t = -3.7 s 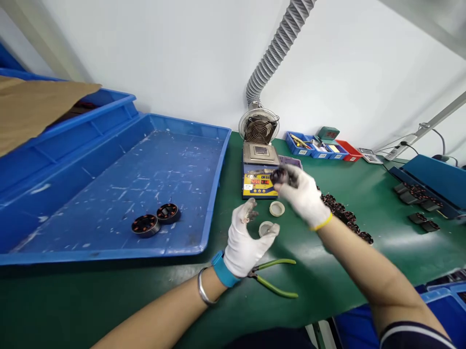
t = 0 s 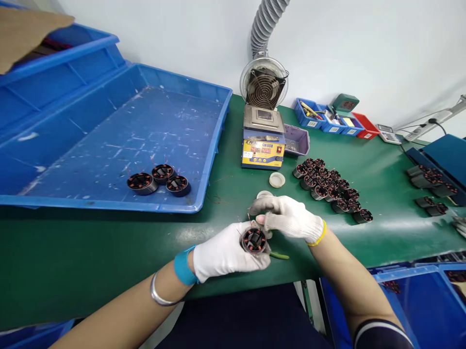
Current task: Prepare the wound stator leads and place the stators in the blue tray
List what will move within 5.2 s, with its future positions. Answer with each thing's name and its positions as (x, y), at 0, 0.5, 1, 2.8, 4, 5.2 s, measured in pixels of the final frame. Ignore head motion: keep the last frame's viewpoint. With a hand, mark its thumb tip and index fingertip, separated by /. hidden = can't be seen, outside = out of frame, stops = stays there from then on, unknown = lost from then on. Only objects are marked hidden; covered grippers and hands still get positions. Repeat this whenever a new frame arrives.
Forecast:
black wound stator: (253, 240) (248, 239) (240, 238) (246, 234) (270, 215) (284, 205)
left hand: (270, 247)/(268, 236) (247, 204)/(264, 246) unknown
right hand: (258, 220)/(252, 218) (261, 230)/(259, 233) (254, 225)/(252, 229) (256, 228)/(256, 233) (261, 230)/(269, 202) (277, 210)/(280, 200)

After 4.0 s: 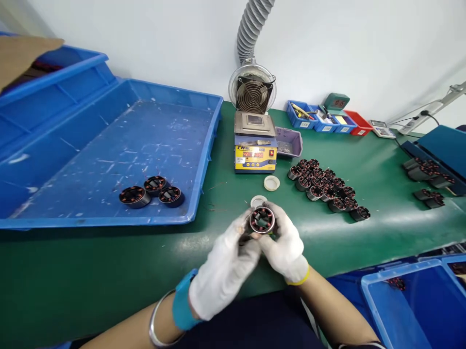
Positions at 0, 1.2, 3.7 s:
black wound stator: (262, 220) (281, 208) (272, 136)
right hand: (253, 236)/(261, 206) (271, 214)/(275, 203) (264, 137)/(268, 128)

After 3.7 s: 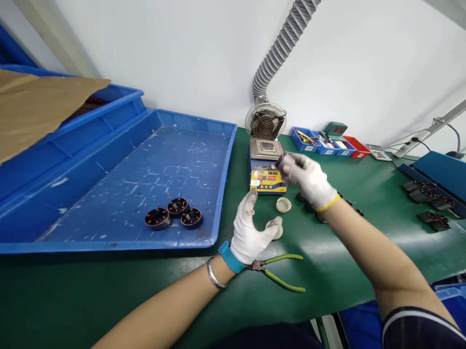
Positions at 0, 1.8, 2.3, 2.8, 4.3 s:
black wound stator: (285, 163) (136, 227) stops
black wound stator: hidden (281, 262) (277, 260) (273, 259) (263, 237)
left hand: (276, 218)/(258, 195) (274, 241)/(277, 236) unknown
right hand: (282, 166)/(284, 157) (289, 270)/(283, 241) (282, 247)/(278, 243) (278, 242)/(277, 246) (285, 241)/(281, 244)

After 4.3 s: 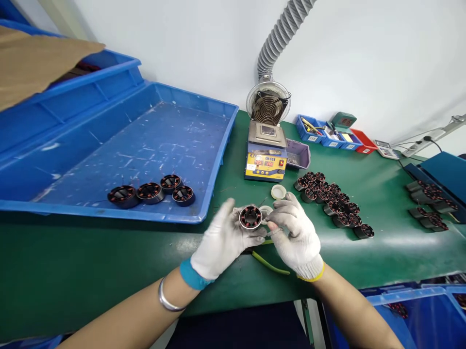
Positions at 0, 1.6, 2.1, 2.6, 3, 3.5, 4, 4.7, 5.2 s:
black wound stator: (250, 218) (253, 249) (251, 256) (250, 246) (254, 243) (257, 233) (279, 234) (280, 220) (282, 217)
left hand: (232, 198)/(251, 209) (248, 243)/(259, 224) (257, 227)/(261, 243) unknown
right hand: (272, 223)/(267, 225) (267, 228)/(256, 221) (258, 235)/(257, 239) (260, 241)/(254, 245) (264, 236)/(259, 241) (262, 244)/(266, 216) (274, 245)/(280, 219) (281, 230)/(279, 210) (290, 224)/(281, 214)

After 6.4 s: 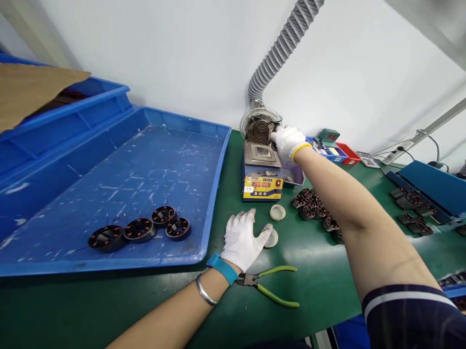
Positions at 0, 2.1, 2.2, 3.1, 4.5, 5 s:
black wound stator: (275, 137) hidden (80, 241) stops
black wound stator: hidden (290, 240) (264, 264) (258, 276) (244, 263) (262, 286)
left hand: (267, 227)/(255, 211) (134, 220)/(151, 206) (239, 249)/(246, 231) (244, 233)/(253, 252) (243, 239)/(248, 242) (264, 256)/(269, 269)
right hand: (274, 148)/(273, 140) (294, 248)/(290, 227) (274, 273)/(266, 247) (274, 273)/(269, 274) (269, 284)/(261, 275) (271, 271)/(267, 272)

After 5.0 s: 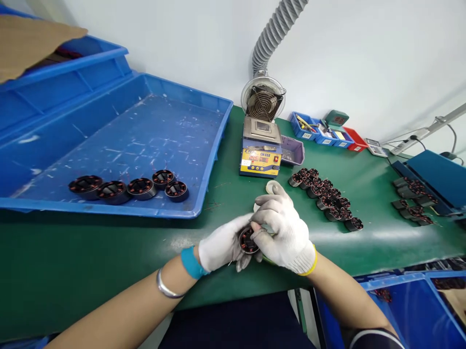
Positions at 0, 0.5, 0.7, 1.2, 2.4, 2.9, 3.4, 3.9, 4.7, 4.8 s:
black wound stator: (249, 239) (251, 225) (242, 224) (248, 220) (249, 236) (253, 221) (257, 222) (250, 210) (281, 222) (281, 215)
left hand: (255, 217)/(258, 228) (243, 203)/(251, 207) (242, 199)/(249, 204) (243, 202)/(256, 213) (253, 214)/(256, 228) (244, 202)/(257, 218) (255, 218)/(264, 215) (264, 219)/(250, 201) (267, 229)/(253, 189) (270, 229)/(255, 187)
right hand: (258, 226)/(255, 227) (262, 223)/(257, 224) (262, 221)/(258, 224) (283, 224)/(282, 224) (261, 218)/(259, 220) (268, 217)/(263, 219) (272, 216)/(270, 220) (265, 220)/(267, 204) (285, 227)/(277, 211) (282, 217)/(280, 205)

